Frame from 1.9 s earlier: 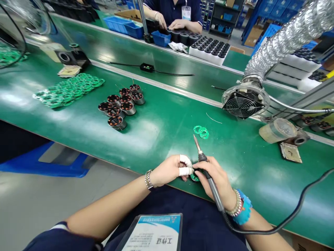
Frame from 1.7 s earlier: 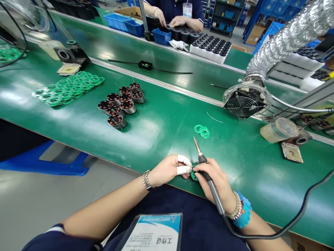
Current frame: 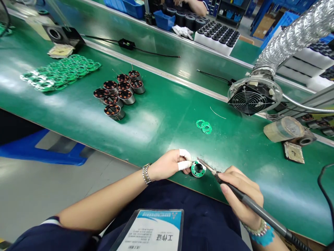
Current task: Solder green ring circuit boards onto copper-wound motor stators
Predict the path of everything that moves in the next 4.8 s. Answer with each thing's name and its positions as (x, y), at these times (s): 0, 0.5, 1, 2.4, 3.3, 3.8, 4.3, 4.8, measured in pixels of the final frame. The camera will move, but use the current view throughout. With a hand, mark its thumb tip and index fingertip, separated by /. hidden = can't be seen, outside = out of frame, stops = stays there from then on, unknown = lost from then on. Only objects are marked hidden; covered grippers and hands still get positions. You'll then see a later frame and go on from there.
soldering iron: (236, 191) (213, 172) (213, 176) (234, 193) (236, 195) (215, 175) (217, 177) (209, 179)
left hand: (193, 165)/(191, 166) (191, 166)/(191, 162) (201, 172)/(196, 171) (194, 173)/(190, 173) (194, 172)/(191, 172) (192, 170)/(191, 161) (196, 175)/(195, 172) (197, 176)/(193, 175)
right hand: (223, 187)/(218, 178) (202, 176)/(199, 165) (204, 174)/(200, 168) (218, 185)/(214, 175) (221, 189)/(216, 182) (203, 178)/(202, 166) (203, 178)/(205, 166) (202, 174)/(194, 171)

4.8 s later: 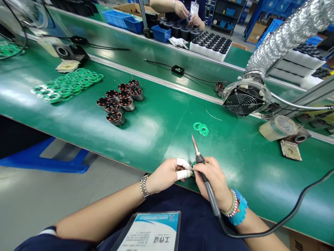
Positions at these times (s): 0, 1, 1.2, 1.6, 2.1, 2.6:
soldering iron: (205, 178) (229, 194) (229, 193) (240, 193) (297, 151) (217, 169)
stator with green ring board: (195, 169) (195, 169) (195, 169) (195, 169) (195, 170) (200, 162)
left hand: (193, 175)/(190, 175) (188, 171)/(187, 174) (188, 171)/(186, 174) (188, 171)/(186, 174) (189, 171)/(188, 175) (196, 165)/(194, 167)
right hand: (198, 173)/(190, 170) (215, 188)/(207, 184) (215, 188)/(207, 183) (226, 188)/(219, 182) (292, 142)/(290, 135) (202, 171)/(204, 158)

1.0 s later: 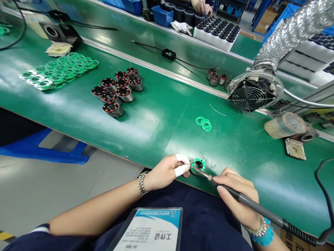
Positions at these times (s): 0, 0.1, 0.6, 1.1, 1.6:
soldering iron: (234, 194) (234, 194) (247, 194) (307, 151) (221, 167)
stator with green ring board: (197, 166) (197, 166) (198, 166) (198, 167) (204, 159)
left hand: (190, 168)/(189, 170) (190, 168)/(189, 170) (190, 168)/(188, 170) (192, 167)/(190, 172) (199, 161)/(197, 164)
right hand: (220, 187)/(212, 182) (219, 187)/(212, 182) (231, 188)/(224, 181) (303, 141)/(300, 134) (205, 168)/(208, 155)

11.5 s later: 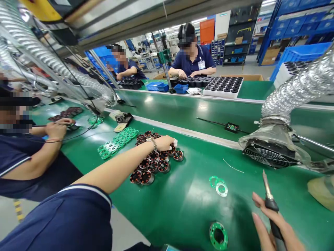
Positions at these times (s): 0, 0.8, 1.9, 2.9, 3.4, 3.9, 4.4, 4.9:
soldering iron: (273, 218) outside (240, 246) outside outside outside stops
stator with green ring board: (218, 236) (220, 244) (216, 241) (215, 242) (214, 242) stops
left hand: (170, 149)/(176, 148) (203, 246)/(203, 224) (204, 242)/(207, 234) (202, 242)/(205, 235) (204, 239)/(205, 236) (211, 232)/(205, 236) (199, 241)/(209, 232) (203, 237)/(209, 230)
right hand: (254, 218)/(259, 208) outside/(223, 238) outside/(218, 230) outside/(217, 235) outside/(216, 236) outside/(216, 239) stops

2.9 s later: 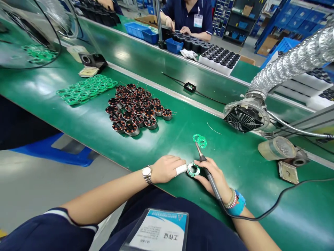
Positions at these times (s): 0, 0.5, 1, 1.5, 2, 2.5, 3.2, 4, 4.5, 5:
soldering iron: (208, 173) (207, 174) (206, 174) (205, 175) (205, 174) (205, 175) (205, 176) (205, 176) (207, 179) (204, 181)
left hand: (184, 170)/(186, 168) (185, 168)/(186, 168) (190, 165)/(186, 168) (181, 170)/(189, 165) (185, 167)/(189, 164) (183, 169)/(186, 169) (185, 169)/(185, 169) (189, 166)/(188, 163) (180, 172)/(186, 166) (186, 170)/(183, 174)
right hand: (196, 175)/(196, 165) (197, 176)/(195, 166) (196, 176)/(195, 167) (195, 176)/(194, 168) (195, 175)/(194, 167) (195, 175)/(194, 167) (195, 176)/(194, 167) (195, 176)/(194, 167) (195, 182)/(196, 169) (193, 179)/(192, 172)

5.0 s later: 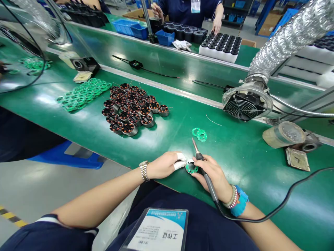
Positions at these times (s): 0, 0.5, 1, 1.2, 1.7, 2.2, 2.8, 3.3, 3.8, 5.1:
soldering iron: (205, 174) (205, 174) (205, 174) (204, 175) (222, 163) (228, 156) (208, 142) (215, 169) (203, 172) (235, 185)
stator with green ring board: (192, 167) (192, 166) (192, 166) (192, 166) (194, 165) (198, 82) (184, 79) stops
copper-wound stator: (163, 110) (163, 110) (163, 110) (163, 110) (163, 110) (163, 110) (163, 110) (180, 146) (185, 167) (189, 162)
green ring circuit board: (202, 135) (202, 135) (202, 135) (202, 135) (202, 135) (202, 135) (202, 135) (205, 163) (197, 167) (205, 166)
left hand: (187, 165)/(184, 169) (183, 164)/(185, 165) (187, 163)/(185, 166) (180, 175)/(189, 167) (195, 176)/(197, 160) (201, 88)/(194, 82) (163, 121)/(160, 108) (176, 147)/(180, 147) (192, 179)/(191, 160) (189, 169)/(196, 159)
right hand: (195, 173)/(193, 166) (194, 173)/(193, 165) (194, 173)/(192, 166) (194, 173)/(192, 166) (213, 158)/(212, 151) (220, 151)/(218, 147) (199, 141)/(202, 132) (209, 168)/(204, 161) (195, 167)/(191, 164) (220, 178)/(217, 174)

